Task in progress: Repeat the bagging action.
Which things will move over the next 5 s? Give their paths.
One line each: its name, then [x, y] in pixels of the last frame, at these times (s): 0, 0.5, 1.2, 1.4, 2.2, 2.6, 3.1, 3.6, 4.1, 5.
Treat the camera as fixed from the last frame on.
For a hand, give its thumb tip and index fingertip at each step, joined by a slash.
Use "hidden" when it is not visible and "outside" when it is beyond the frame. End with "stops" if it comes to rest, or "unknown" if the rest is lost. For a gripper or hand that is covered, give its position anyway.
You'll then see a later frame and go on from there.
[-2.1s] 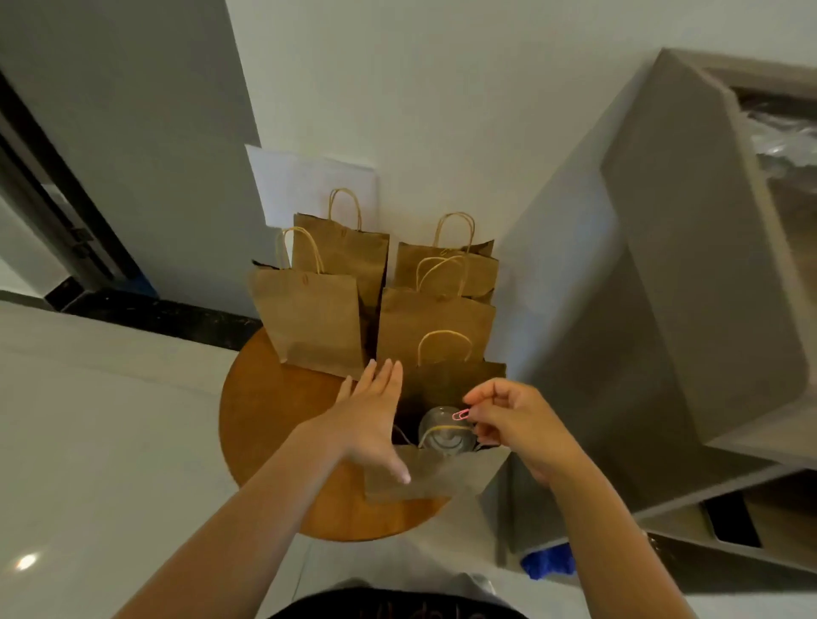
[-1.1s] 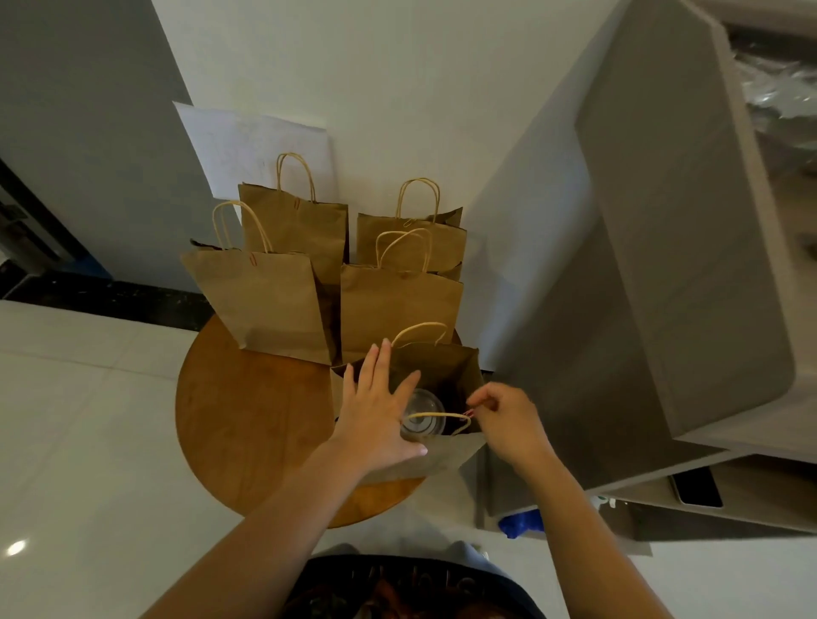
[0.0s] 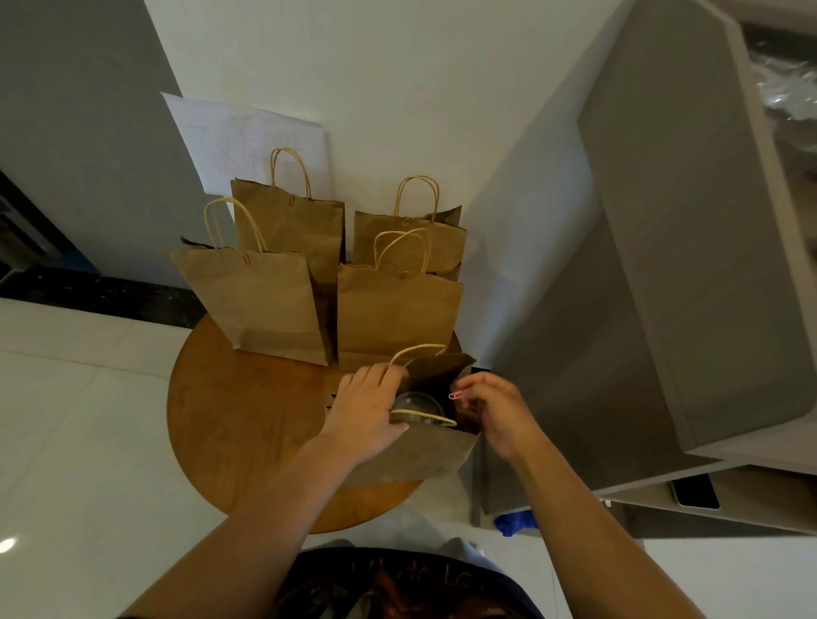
brown paper bag: [408, 434] [410, 428] [408, 437] [406, 438] [405, 433] [406, 432] [405, 434] [402, 434] [402, 433] [314, 396]
red paper clip: [456, 394] [489, 395] [467, 435] [445, 417] [407, 385] [406, 386] [405, 387] hidden hidden [314, 345]
left hand: [416, 413]/[413, 363] [419, 402]/[421, 354] [409, 400]/[413, 366] [410, 397]/[413, 381] [409, 386]/[402, 401] [406, 383]/[404, 399] [408, 383]/[404, 398] [405, 381]/[408, 394] [405, 381]/[409, 389] [282, 333]/[294, 310]
right hand: [461, 395]/[454, 389] [503, 390]/[496, 381] [466, 414]/[458, 427] [447, 398]/[437, 408] [412, 373]/[402, 378] [406, 377]/[398, 374] [413, 371]/[404, 370] [406, 375]/[398, 374] [421, 407]/[408, 392] [320, 335]/[324, 339]

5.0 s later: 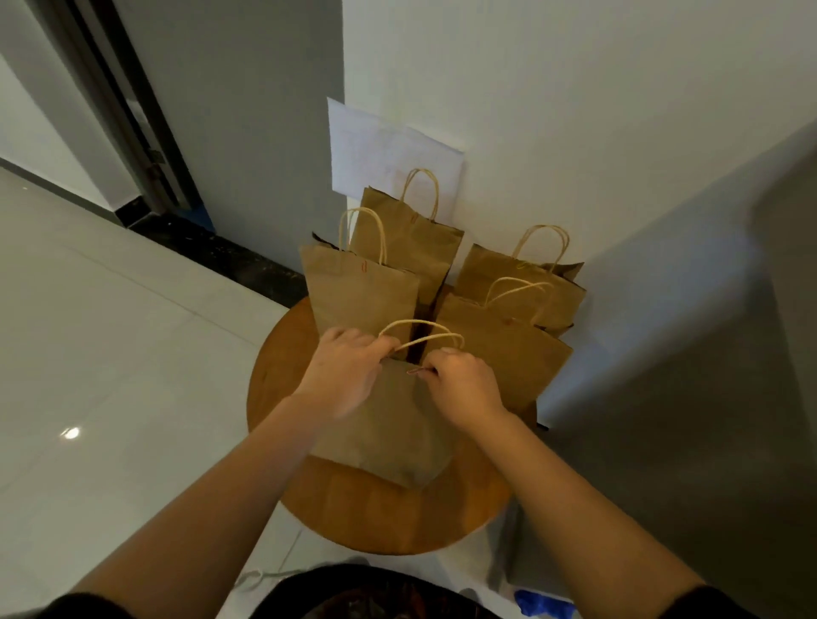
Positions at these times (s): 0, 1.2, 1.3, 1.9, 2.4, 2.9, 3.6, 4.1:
brown paper bag: [389, 415] [315, 329] stops
red paper clip: [414, 373] [325, 304] stops
left hand: [385, 352]/[400, 331] [347, 354]/[354, 339] [379, 374]/[383, 380] outside outside outside outside unknown
right hand: [419, 362]/[419, 366] [350, 352]/[353, 356] [382, 372]/[381, 375] outside outside outside outside unknown

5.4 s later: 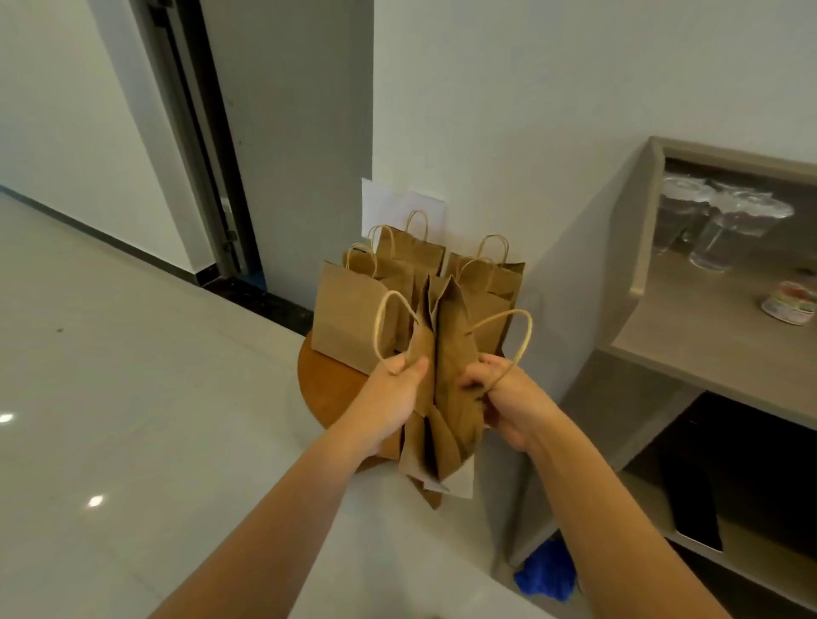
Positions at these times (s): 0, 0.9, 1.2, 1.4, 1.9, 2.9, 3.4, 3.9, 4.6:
brown paper bag: [442, 389] [435, 347] [429, 348] [427, 362] [416, 368] hidden hidden hidden hidden
clear lidded plastic cup of water: [734, 230] [734, 230] [734, 230] [734, 230] [734, 230] [734, 230] [727, 230] [729, 258] [758, 202]
left hand: [429, 350]/[447, 352] [382, 321]/[377, 321] [378, 323]/[376, 321] [380, 325]/[378, 329] [404, 313]/[392, 316] [734, 200]/[726, 204] [720, 209]/[715, 215] [720, 206]/[730, 217] [744, 128]/[731, 165]
right hand: [450, 376]/[439, 371] [499, 343]/[492, 345] [497, 343]/[489, 348] [484, 354]/[477, 355] [455, 349]/[454, 356] [741, 207]/[754, 200] [717, 209]/[754, 194] [721, 239]/[757, 216] [742, 177]/[784, 123]

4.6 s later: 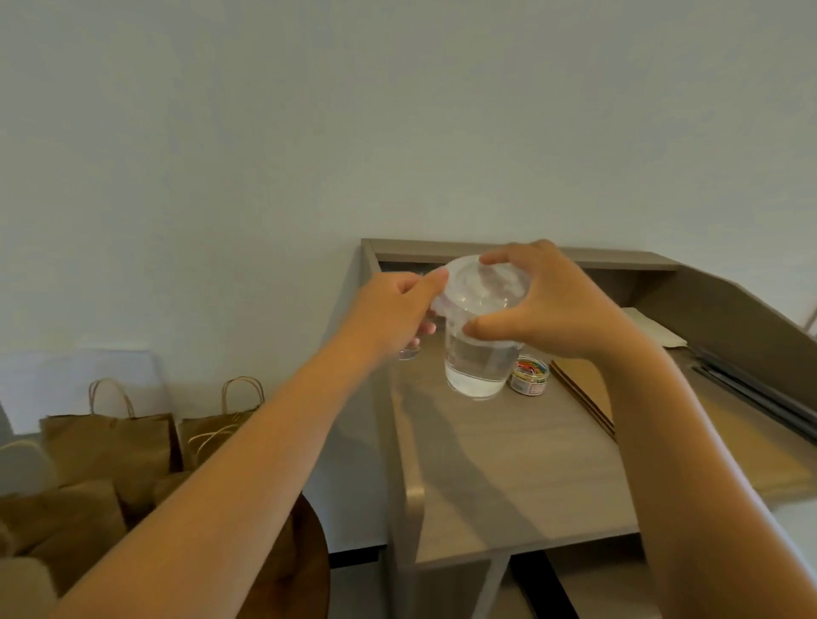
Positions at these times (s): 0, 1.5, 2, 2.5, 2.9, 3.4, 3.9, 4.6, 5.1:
clear lidded plastic cup of water: [481, 328] outside outside outside outside hidden hidden hidden hidden
left hand: [441, 265]/[444, 300] outside outside outside outside [245, 556]/[239, 549] [663, 538]/[648, 541] [684, 349]/[679, 352] [660, 340]/[658, 346]
right hand: [462, 324]/[471, 254] outside/[159, 613] outside outside outside outside/[232, 606] [705, 552]/[682, 512] [701, 350]/[696, 357] [654, 331]/[653, 331]

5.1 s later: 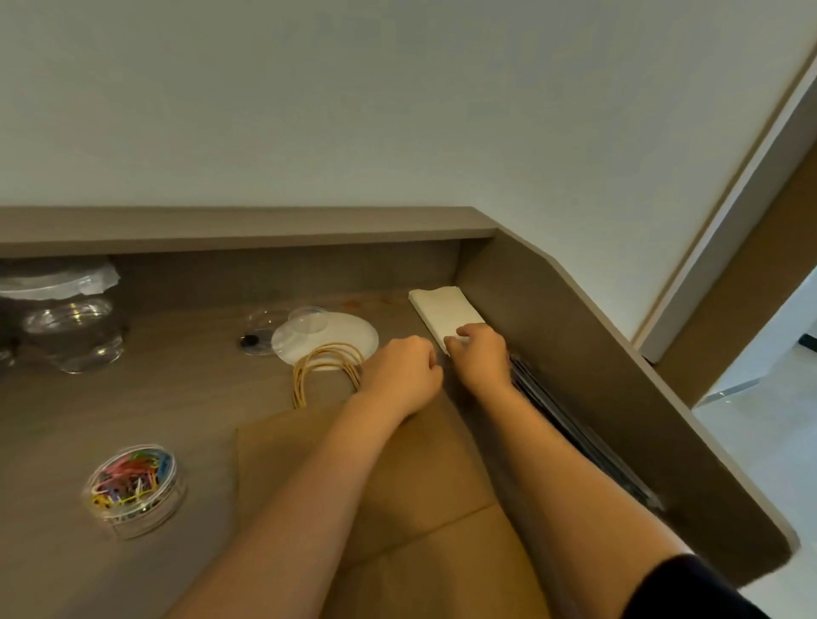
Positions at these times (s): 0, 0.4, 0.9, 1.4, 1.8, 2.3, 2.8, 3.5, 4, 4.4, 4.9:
white paper napkin: [447, 314] [447, 312] [446, 312] [428, 285] [431, 341] [430, 312] [441, 389] [292, 519] hidden hidden hidden
wrapped black straw: hidden hidden hidden hidden hidden hidden [515, 376] [287, 549] hidden hidden hidden
left hand: [437, 361]/[438, 367] [438, 354]/[434, 361] [441, 356]/[439, 364] [427, 297]/[432, 332] [439, 339]/[425, 327] [470, 322]/[473, 337] [434, 368]/[427, 355] [321, 496]/[320, 449] unknown
right hand: [449, 335]/[455, 331] [448, 335]/[454, 353] [454, 335]/[453, 351] [445, 307]/[443, 312] [456, 318]/[463, 321] [441, 344]/[436, 350] [519, 408]/[516, 406] [287, 414]/[288, 435] unknown

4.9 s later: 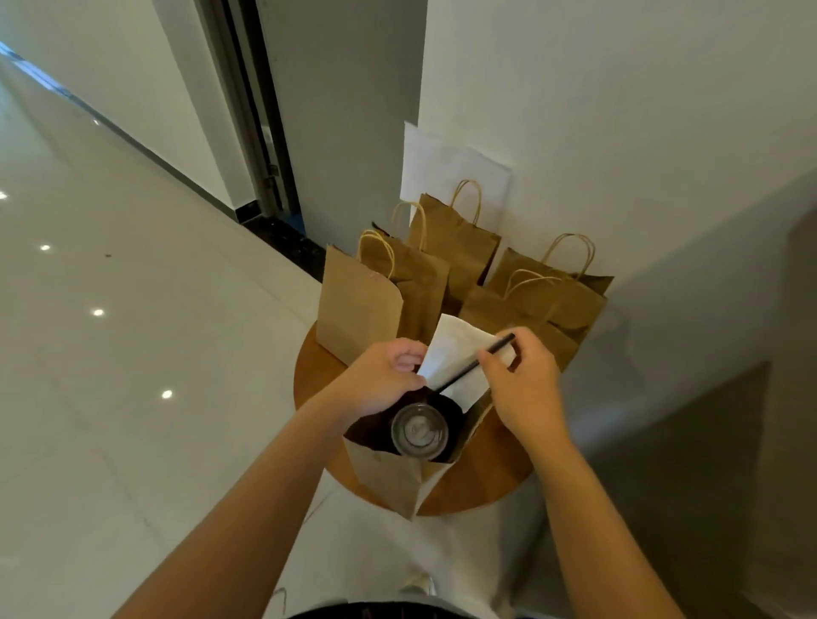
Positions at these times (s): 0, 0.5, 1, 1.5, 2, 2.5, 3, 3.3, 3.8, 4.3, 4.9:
brown paper bag: [415, 440] [415, 440] [415, 440] [416, 421] [413, 418] [403, 417] [396, 414] [405, 412] [429, 389] [429, 389] hidden
white paper napkin: [460, 360] [450, 360] [431, 374] hidden hidden hidden hidden hidden hidden hidden hidden
left hand: [427, 377]/[431, 348] [443, 319]/[458, 307] [418, 289]/[429, 284] [423, 371]/[422, 402] [433, 368]/[421, 384] [427, 383]/[417, 397] [425, 389]/[426, 411] [426, 393]/[451, 368] [453, 373]/[453, 378] outside outside
right hand: [482, 343]/[488, 340] [471, 353]/[471, 355] [473, 344]/[481, 346] [471, 401]/[452, 412] [413, 452]/[434, 443] [416, 449]/[424, 440] [425, 454]/[422, 435] [468, 437]/[454, 429] [506, 407]/[504, 390] outside outside

